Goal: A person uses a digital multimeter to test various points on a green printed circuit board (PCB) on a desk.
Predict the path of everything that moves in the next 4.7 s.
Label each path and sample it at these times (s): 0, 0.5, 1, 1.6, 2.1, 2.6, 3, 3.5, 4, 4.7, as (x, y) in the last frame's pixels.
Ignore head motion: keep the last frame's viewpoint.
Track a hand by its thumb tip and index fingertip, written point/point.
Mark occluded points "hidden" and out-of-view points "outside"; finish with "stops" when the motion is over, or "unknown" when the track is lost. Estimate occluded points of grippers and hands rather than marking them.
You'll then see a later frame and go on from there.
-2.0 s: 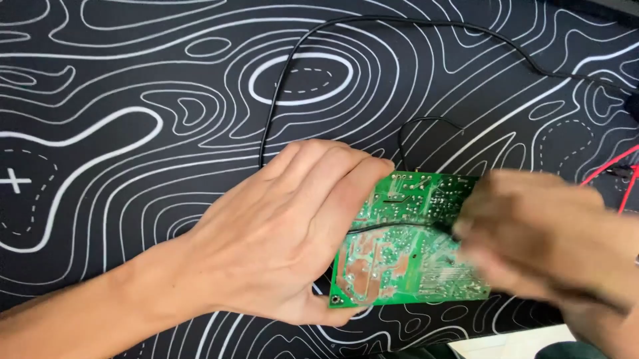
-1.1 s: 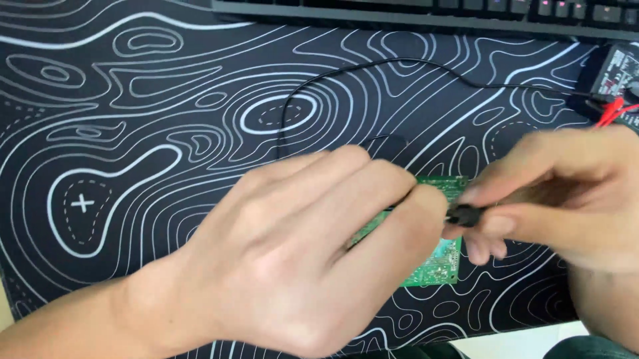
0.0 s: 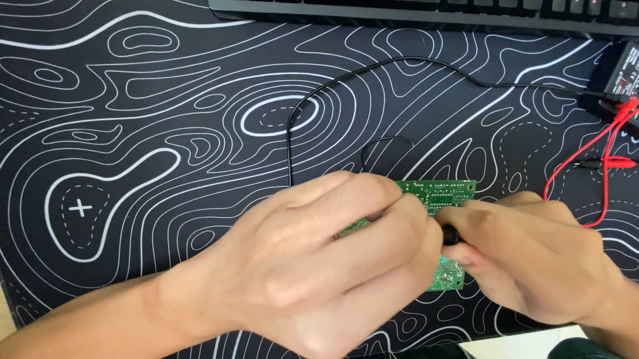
black multimeter probe: (451, 234) (429, 224) (413, 221) (450, 212) outside outside outside (545, 166) (556, 45) (520, 106)
left hand: (424, 223)/(416, 238) (381, 212)/(366, 238) (367, 219)/(357, 241) (401, 216)/(376, 197) (439, 176)/(413, 80) (520, 148)/(462, 108) (526, 182)/(511, 71) (490, 180)/(480, 156) (446, 85)/(425, 86) (468, 132)/(469, 115)
right hand: (461, 254)/(445, 220) (433, 243)/(433, 214) (420, 230)/(435, 220) (457, 226)/(428, 194) outside/(606, 105) outside (627, 105)/(568, 52) (514, 179)/(492, 133) (557, 114)/(561, 82) (547, 111)/(558, 88)

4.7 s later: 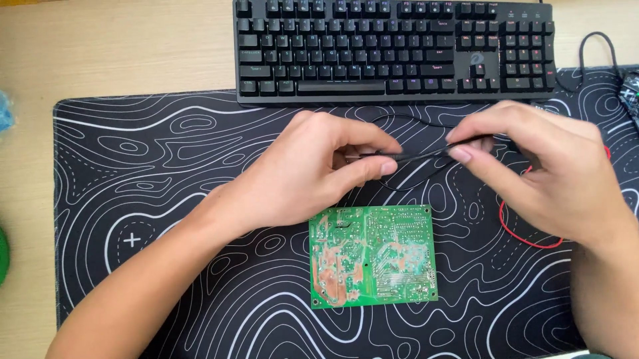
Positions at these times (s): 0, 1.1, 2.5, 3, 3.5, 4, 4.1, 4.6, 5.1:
black multimeter probe: (431, 152) (421, 130) (461, 191) (439, 195) (414, 212) (387, 212) (394, 218) (395, 219) (415, 264)
left hand: (394, 166)/(401, 159) (387, 142)/(399, 139) (428, 202)/(421, 227) (426, 200)/(408, 209) (361, 325)/(335, 208) (365, 326)/(340, 220) (365, 325)/(341, 219) (366, 325)/(342, 215) (367, 331)/(344, 217)
right hand: (455, 155)/(457, 140) (441, 154)/(431, 145) (460, 179)/(430, 220) (535, 135)/(498, 187) (490, 224)/(507, 248) (417, 233)/(472, 256) (425, 252)/(474, 254) (436, 229)/(477, 238) (455, 322)/(493, 286)

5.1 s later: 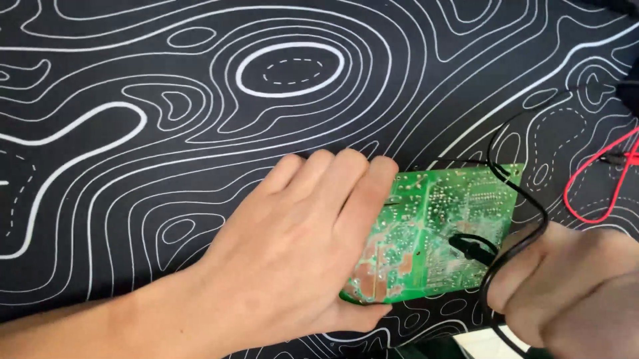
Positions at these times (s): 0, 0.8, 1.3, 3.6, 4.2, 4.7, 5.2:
green printed circuit board: (429, 234) (426, 237) (423, 235) (601, 349) stops
black multimeter probe: (481, 252) (462, 259) (450, 246) outside outside hidden outside
left hand: (384, 315)/(383, 169) (382, 315)/(380, 172) (381, 313)/(377, 172) outside outside/(637, 174) unknown
right hand: outside/(618, 315) outside/(599, 337) (508, 348)/(568, 323) unknown

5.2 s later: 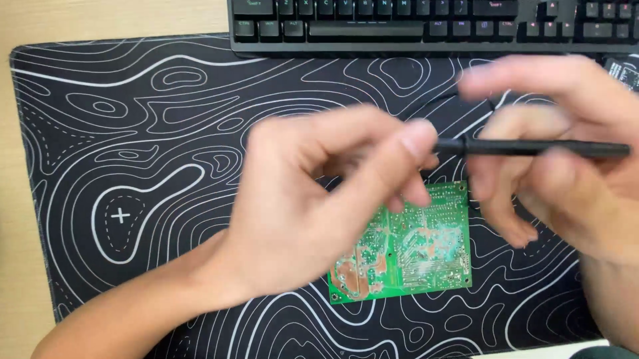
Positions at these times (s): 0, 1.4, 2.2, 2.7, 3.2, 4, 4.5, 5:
black multimeter probe: (524, 148) hidden (484, 228) (491, 240) (482, 220) (557, 158) outside outside
left hand: (424, 142)/(434, 173) (448, 217)/(461, 204) (436, 229)/(452, 213) (431, 228)/(458, 229) (453, 223)/(449, 199) (383, 127)/(398, 119) (622, 220)/(586, 199) outside
right hand: (550, 168)/(476, 75) (511, 236)/(456, 228) (498, 242)/(454, 216) (516, 247)/(454, 232) (503, 235)/(469, 214) (603, 177)/(567, 134) outside outside

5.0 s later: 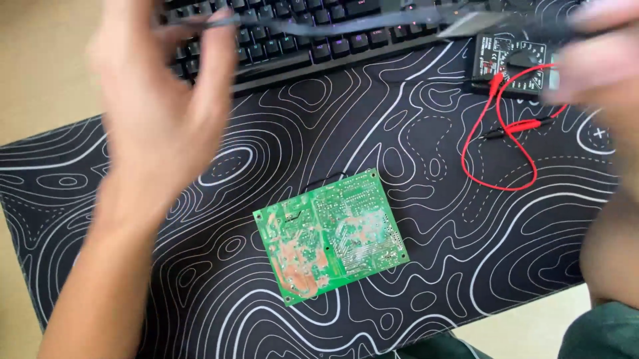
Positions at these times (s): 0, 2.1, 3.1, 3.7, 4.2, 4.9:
black multimeter probe: (539, 28) (4, 172) (191, 221) (200, 226) (212, 231) (217, 224)
red multimeter probe: (521, 126) (542, 110) (411, 161) (424, 169) stops
left hand: (216, 14)/outside outside/(27, 158) (211, 224)/(220, 215) (225, 228)/(228, 216) (212, 237)/(215, 229) (221, 225)/(233, 216)
right hand: (597, 70)/(590, 20) (528, 62)/(524, 53) (393, 162)/(385, 159) (409, 174)/(395, 161) (415, 168)/(405, 155) (412, 167)/(399, 156)

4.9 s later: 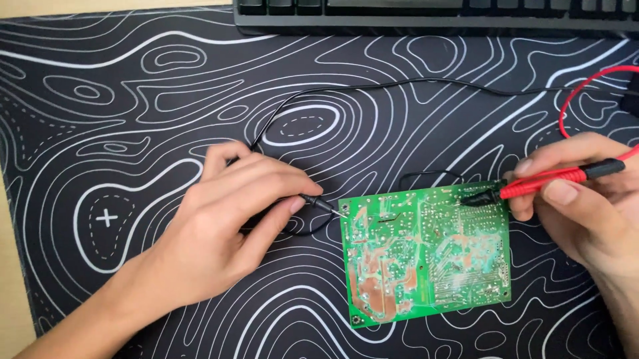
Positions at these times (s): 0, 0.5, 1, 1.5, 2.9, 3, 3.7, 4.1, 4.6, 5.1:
green printed circuit board: (425, 253) (425, 253) (425, 253) (411, 243) (402, 245) stops
black multimeter probe: (295, 198) (285, 201) (298, 220) (293, 213) hidden hidden hidden hidden hidden hidden
left hand: (300, 202)/(316, 194) (302, 203)/(319, 190) (317, 223)/(341, 199) (318, 212)/(331, 190) (366, 321)/(339, 166) (368, 322)/(336, 157) (358, 323)/(339, 171) stops
right hand: (548, 186)/(525, 166) (543, 183)/(523, 166) (558, 188)/(528, 170) (551, 201)/(517, 177) (524, 186)/(511, 176) (525, 188)/(509, 178) (528, 191)/(508, 184) (532, 186)/(514, 182) stops

